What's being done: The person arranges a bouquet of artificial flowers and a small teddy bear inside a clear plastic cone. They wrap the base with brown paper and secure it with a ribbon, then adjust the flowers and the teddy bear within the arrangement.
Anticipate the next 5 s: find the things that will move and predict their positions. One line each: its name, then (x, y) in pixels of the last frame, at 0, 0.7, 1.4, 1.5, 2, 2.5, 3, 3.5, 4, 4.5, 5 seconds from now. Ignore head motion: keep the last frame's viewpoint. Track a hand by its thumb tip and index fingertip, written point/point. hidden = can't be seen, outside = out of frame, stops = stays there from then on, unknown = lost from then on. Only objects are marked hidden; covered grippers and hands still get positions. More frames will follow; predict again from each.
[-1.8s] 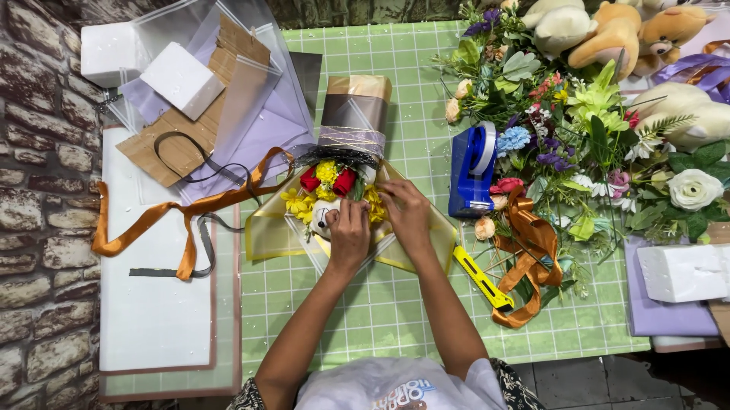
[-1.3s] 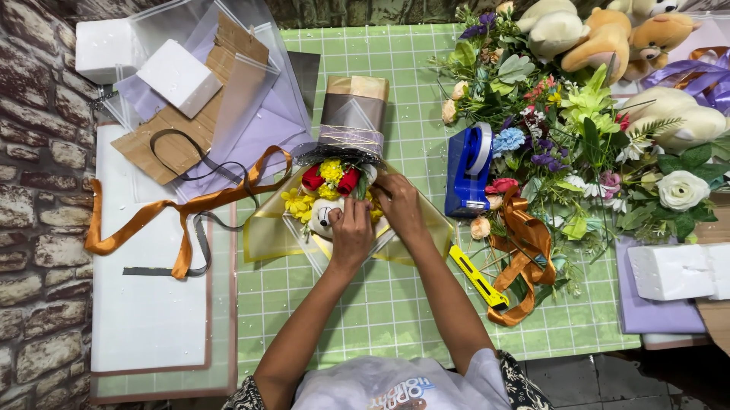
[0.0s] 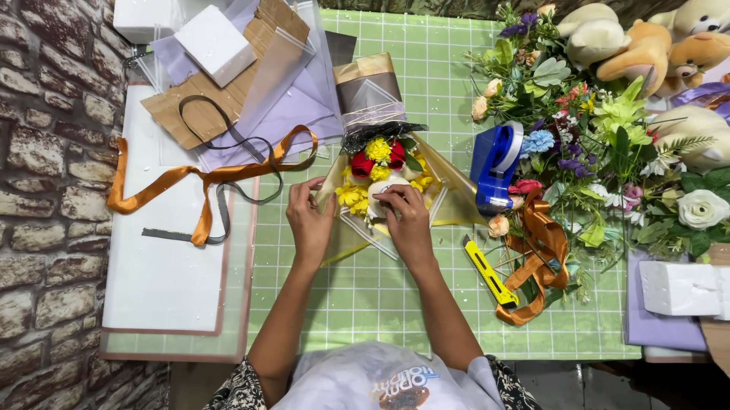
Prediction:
left hand: (332, 199)/(322, 180) (343, 197)/(344, 190) (359, 194)/(345, 187) (360, 197)/(342, 183) (354, 189)/(353, 192) (367, 197)/(355, 185) (355, 198)/(362, 185) (365, 186)/(375, 181) (379, 174)/(371, 180) (385, 190)/(398, 181) (378, 187)/(377, 176)
right hand: (386, 205)/(376, 198) (389, 199)/(388, 188) (385, 198)/(382, 191) (373, 203)/(369, 194) (373, 204)/(372, 197) (374, 189)/(364, 187) (405, 165)/(393, 162) (406, 164)/(399, 165) (413, 163)/(406, 158) (421, 153)/(420, 154) (418, 194)/(409, 189)

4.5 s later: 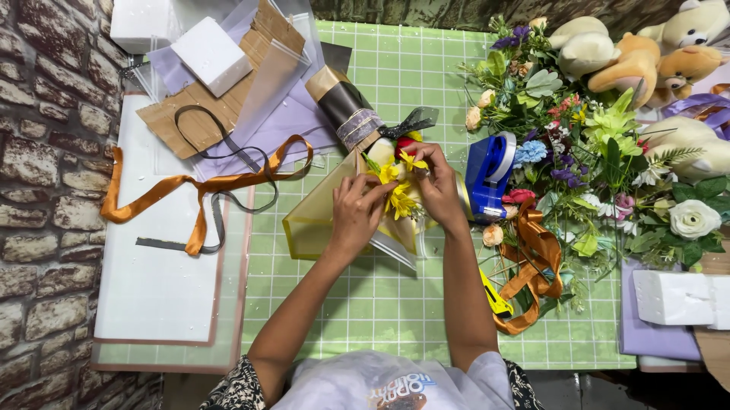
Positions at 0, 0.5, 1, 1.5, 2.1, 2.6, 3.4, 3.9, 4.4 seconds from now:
left hand: (381, 198)/(394, 188) (374, 195)/(374, 184) (371, 185)/(368, 180) (373, 187)/(373, 181) (375, 190)/(384, 179) (385, 191)/(391, 186) stops
right hand: (416, 162)/(415, 162) (414, 202)/(405, 197) (425, 188)/(420, 190) (409, 194)/(407, 195) (400, 201)/(404, 191) (405, 200)/(406, 189) (406, 199)/(407, 187) (406, 196)/(408, 187) (404, 192)/(408, 183)

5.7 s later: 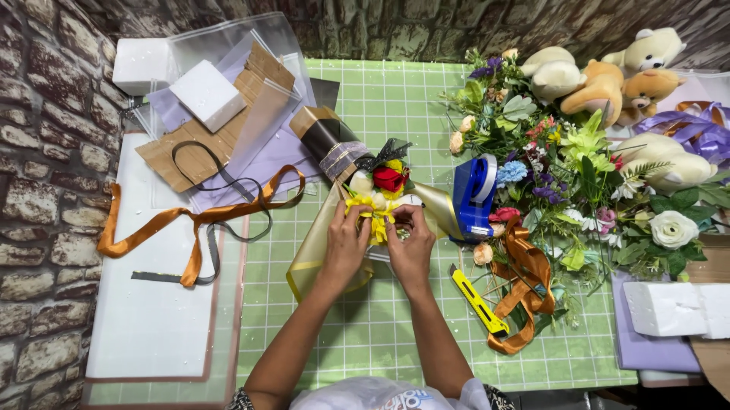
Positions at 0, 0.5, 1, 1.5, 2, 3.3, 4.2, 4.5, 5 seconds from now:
teddy bear flower bouquet: (360, 194) (359, 191) (359, 191) (358, 192) (358, 193) (349, 202) (350, 199) (343, 198) (326, 198)
left hand: (367, 222)/(370, 212) (362, 219)/(367, 211) (363, 230)/(373, 215) (359, 230)/(371, 214) (359, 231)/(369, 218) (312, 241)/(306, 203) (324, 224)/(326, 202) (400, 295)/(407, 276) (369, 231)/(333, 234)
right hand: (389, 220)/(397, 212) (384, 221)/(389, 215) (386, 223)/(391, 216) (386, 226)/(389, 219) (384, 228)/(386, 220) (403, 234)/(408, 239) (404, 195)/(392, 163) (397, 207)/(359, 155) (367, 208)/(377, 194)

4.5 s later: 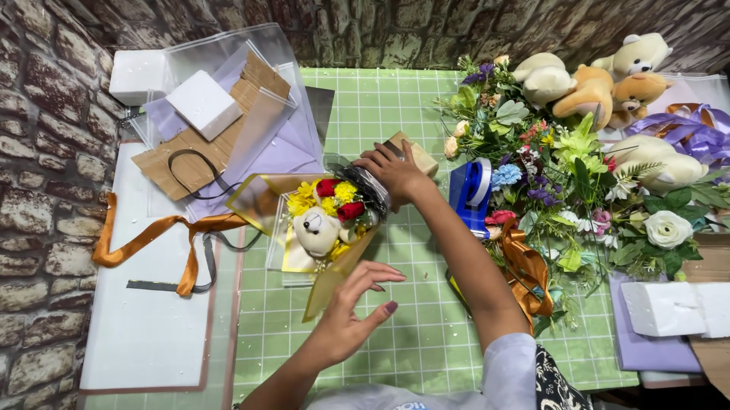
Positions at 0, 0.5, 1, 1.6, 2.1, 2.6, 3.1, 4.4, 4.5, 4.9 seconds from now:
teddy bear flower bouquet: (340, 205) (322, 205) (381, 181) (377, 165) (368, 164) (374, 166) (374, 166) (387, 169) stops
orange satin ribbon: (527, 277) (527, 277) (527, 277) (527, 277) (527, 277) (527, 277) (527, 277) (536, 265) (531, 257) (525, 245)
left hand: (396, 302)/(403, 283) (366, 238)/(330, 242) (368, 250)/(337, 215) (355, 222)/(342, 186) (353, 219)/(331, 182) (328, 224)/(326, 187) (337, 224)/(340, 187) (529, 251)/(541, 251) (506, 215)/(518, 215) (512, 217)/(525, 199)
right hand: (393, 214)/(354, 162) (364, 215)/(373, 201) (386, 241)/(397, 218) (385, 218)/(399, 191) (389, 216)/(403, 184) (419, 210)/(422, 183) (412, 214)/(405, 185) (514, 266)/(522, 253) (525, 263)/(524, 261) (542, 258)/(530, 264)

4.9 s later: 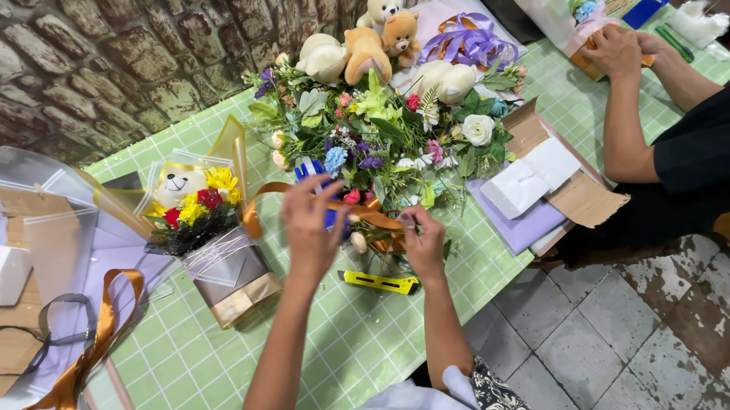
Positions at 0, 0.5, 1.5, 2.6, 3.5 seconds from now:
orange satin ribbon: (367, 219) (381, 212) (387, 228) (402, 230) (388, 223)
left hand: (345, 200)/(343, 181) (399, 228)/(395, 223) (387, 214)/(375, 237) (408, 246)/(396, 220) (374, 222)/(388, 208)
right hand: (401, 214)/(397, 225) (388, 210)/(390, 201) (427, 207)/(428, 197) (434, 212)/(427, 215) (420, 215)/(409, 201)

